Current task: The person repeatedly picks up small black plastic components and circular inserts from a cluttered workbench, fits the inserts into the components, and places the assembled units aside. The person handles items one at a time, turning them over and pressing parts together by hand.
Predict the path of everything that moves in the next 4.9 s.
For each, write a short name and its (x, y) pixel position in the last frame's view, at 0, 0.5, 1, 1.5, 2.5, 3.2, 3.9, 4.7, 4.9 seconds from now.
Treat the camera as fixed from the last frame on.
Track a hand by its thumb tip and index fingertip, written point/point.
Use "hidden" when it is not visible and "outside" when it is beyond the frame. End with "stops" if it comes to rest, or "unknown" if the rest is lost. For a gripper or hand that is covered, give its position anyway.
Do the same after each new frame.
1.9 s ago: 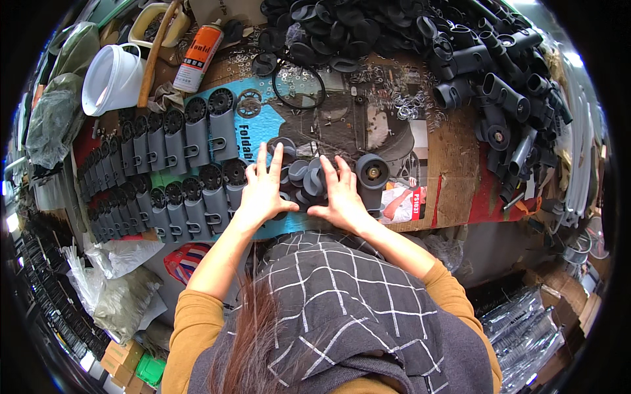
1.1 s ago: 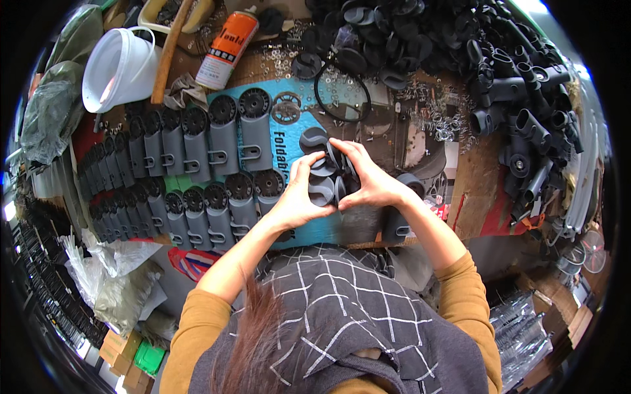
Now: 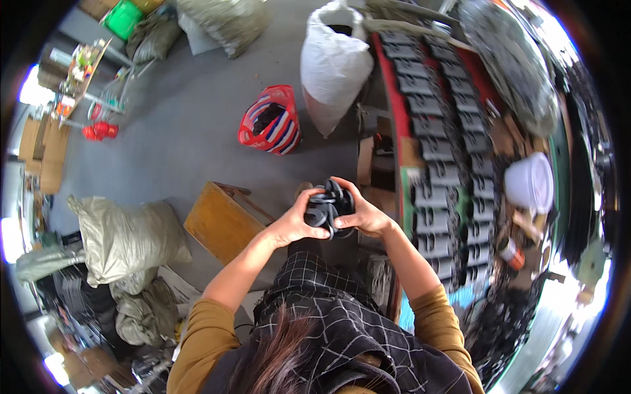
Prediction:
bunch of black round caps: (328, 207) (261, 110) hidden hidden hidden hidden hidden hidden hidden
black plastic joint housing: (422, 358) (422, 358) (422, 358) (422, 358) hidden (414, 355) (419, 359) (422, 363) (448, 384)
black round ridged cap: hidden hidden hidden hidden (459, 356) (424, 348) (424, 350) (423, 350) (442, 374)
left hand: (327, 236)/(324, 190) (257, 117)/(250, 109) (274, 164)/(273, 161) (379, 246)/(384, 236) (455, 349)/(456, 344) (424, 346)/(429, 336) (421, 345)/(427, 338) (420, 349)/(427, 341) (435, 377)/(445, 362)
right hand: (336, 226)/(332, 180) (264, 111)/(276, 104) (320, 179)/(314, 184) (436, 340)/(429, 346) (450, 359)/(458, 359) (421, 353)/(421, 351) (421, 357)/(422, 353) (419, 355)/(420, 350) (439, 378)/(433, 374)

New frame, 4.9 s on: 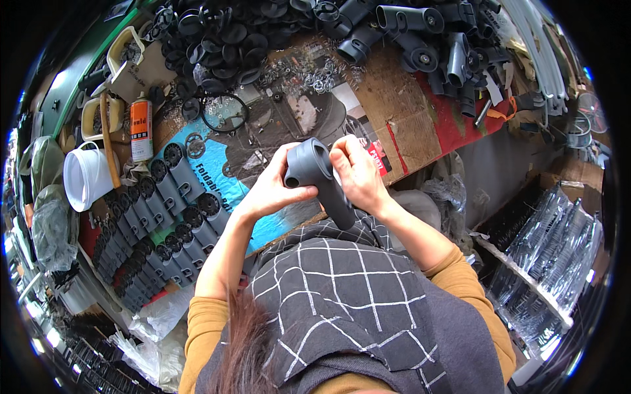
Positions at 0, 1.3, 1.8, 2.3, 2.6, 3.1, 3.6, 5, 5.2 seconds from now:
black plastic joint housing: (318, 180) (302, 172) (318, 187) (320, 157) (352, 139) (371, 126) stops
black plastic joint housing: (409, 19) (409, 19) (409, 19) (409, 19) (409, 19) (404, 19) (299, 150) (303, 170) (303, 170)
black round ridged cap: (319, 159) (306, 144) (324, 165) (320, 143) (356, 130) (384, 117) stops
black round ridged cap: hidden hidden hidden hidden hidden hidden hidden (251, 97) (257, 108)
left hand: (318, 195)/(306, 144) (261, 152)/(283, 134) (283, 146)/(312, 150) (278, 134)/(307, 137) (317, 118)/(332, 127) (273, 111)/(275, 103) (293, 131)/(285, 119) (258, 105)/(263, 101) (263, 117)/(258, 112)
right hand: (331, 152)/(333, 152) (315, 217)/(316, 160) (323, 164)/(331, 167) (322, 182)/(340, 145) (346, 172)/(374, 137) (397, 10)/(432, 31) (302, 77)/(310, 55) (280, 102)/(259, 95) (291, 112)/(271, 98)

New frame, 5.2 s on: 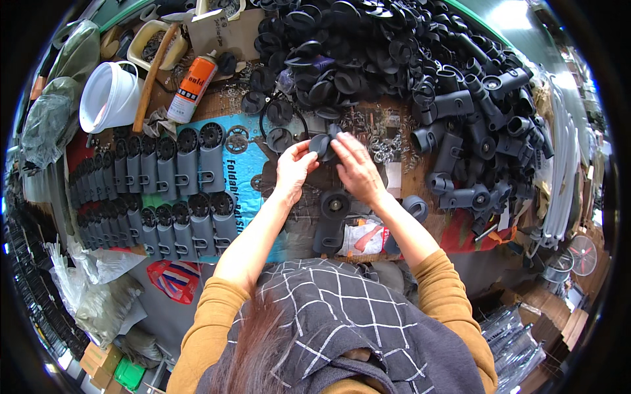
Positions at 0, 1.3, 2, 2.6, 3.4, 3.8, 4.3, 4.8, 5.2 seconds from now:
black round ridged cap: (321, 147) (277, 228) hidden hidden hidden hidden hidden hidden hidden
black round ridged cap: (280, 140) (307, 180) (277, 217) hidden hidden hidden hidden hidden hidden
black round ridged cap: hidden (353, 134) (354, 135) (335, 200) (298, 209) (282, 213) hidden hidden hidden
black round ridged cap: hidden hidden hidden hidden hidden hidden (328, 169) (333, 202) (333, 201)
left hand: (315, 151)/(312, 141) (291, 184)/(289, 176) (270, 214)/(278, 201) (330, 190)/(329, 179) (288, 203)/(285, 204) (291, 155)/(287, 151) (318, 168)/(320, 158) (327, 203)/(325, 191) (328, 203)/(327, 185)
right hand: (344, 163)/(336, 142) (313, 184)/(311, 178) (356, 148)/(360, 131) (340, 202)/(341, 179) (339, 188)/(344, 188) (329, 115)/(333, 110) (338, 166)/(347, 162) (340, 209)/(352, 197) (339, 207)/(346, 194)

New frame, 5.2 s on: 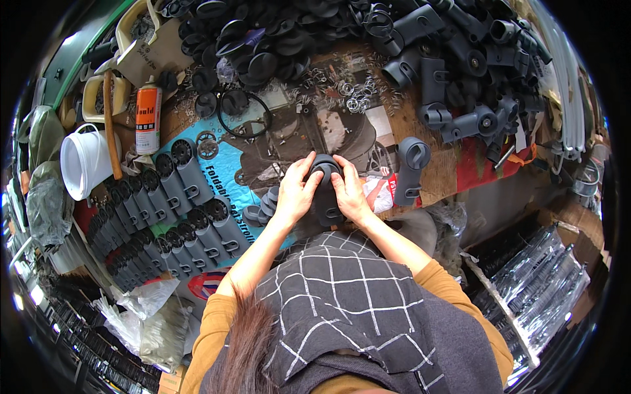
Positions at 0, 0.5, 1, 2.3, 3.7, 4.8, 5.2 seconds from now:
black plastic joint housing: (325, 192) (329, 197) (337, 222) (334, 225) (377, 223) (360, 240) (366, 229)
black round ridged cap: (324, 169) (323, 170) (340, 203) (339, 194) (370, 198) (358, 215) (368, 200)
left hand: (319, 173)/(312, 154) (318, 174)/(311, 153) (325, 234)/(313, 167) (291, 200)/(310, 172) (341, 167)/(363, 180) (322, 196)/(339, 191) (319, 184)/(342, 179)
right hand: (332, 174)/(337, 157) (332, 168)/(333, 158) (343, 190)/(333, 172) (323, 253)/(337, 202) (356, 258)/(394, 209) (337, 262)/(375, 228) (343, 264)/(368, 217)

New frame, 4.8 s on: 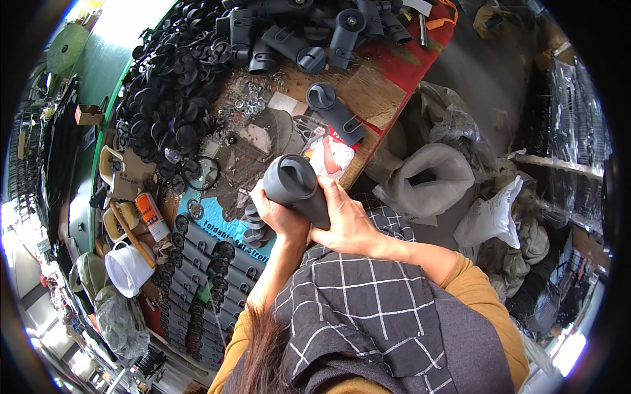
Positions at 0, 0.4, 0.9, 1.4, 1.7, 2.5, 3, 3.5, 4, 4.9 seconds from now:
black plastic joint housing: (335, 111) (335, 111) (335, 111) (335, 111) (335, 111) (335, 111) (335, 111) (328, 107) (386, 183) hidden
black plastic joint housing: (298, 190) (293, 178) (309, 183) (317, 190) (295, 182) (284, 186) (307, 190) (303, 183) (358, 171) hidden
black round ridged cap: (320, 96) (320, 96) (320, 96) (320, 96) (320, 96) (320, 96) (320, 96) (321, 97) (405, 162) hidden
black round ridged cap: (296, 175) (293, 158) (299, 175) (301, 178) (287, 163) (279, 170) (296, 160) (281, 166) hidden hidden
left hand: (257, 182)/(270, 170) (242, 173)/(271, 161) (303, 184)/(285, 168) (301, 188)/(293, 170) (300, 193)/(281, 156) (235, 179)/(264, 166) (293, 172)/(277, 161) (313, 179)/(275, 151) (357, 175)/(344, 141) (315, 182)/(315, 179)
right hand: (313, 228)/(318, 174) (307, 222)/(309, 171) (324, 196)/(321, 163) (305, 176)/(300, 165) (292, 164)/(303, 156) (301, 224)/(298, 182) (314, 215)/(306, 204) (326, 125)/(343, 94) (386, 194)/(367, 182) (345, 68)/(357, 60)

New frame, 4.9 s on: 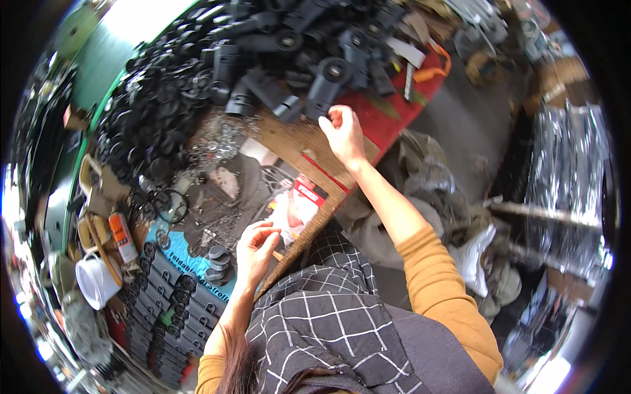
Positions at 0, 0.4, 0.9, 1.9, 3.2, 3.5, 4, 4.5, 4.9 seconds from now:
black plastic joint housing: (326, 87) (321, 99) (269, 209) (247, 210) (247, 210) (253, 209) (253, 207) (204, 199) (184, 204)
black round ridged cap: hidden hidden hidden (253, 219) (233, 258) stops
black round ridged cap: hidden hidden hidden hidden (266, 207) (262, 200) (263, 200) (240, 194) (240, 206)
left hand: (275, 235)/(277, 231) (264, 216)/(262, 207) (259, 203)/(247, 191) (248, 215)/(249, 211) (258, 213)/(260, 216) (256, 207)/(249, 208) (260, 207)/(251, 199) (248, 221)/(228, 190) (259, 235)/(214, 191)
right hand: (322, 119)/(336, 111) (314, 118)/(338, 95) (212, 95)/(212, 76) (247, 192)/(250, 195) (272, 202)/(281, 202) (269, 197)/(276, 185) (269, 198)/(270, 189) (233, 191)/(245, 187) (228, 206)/(243, 204)

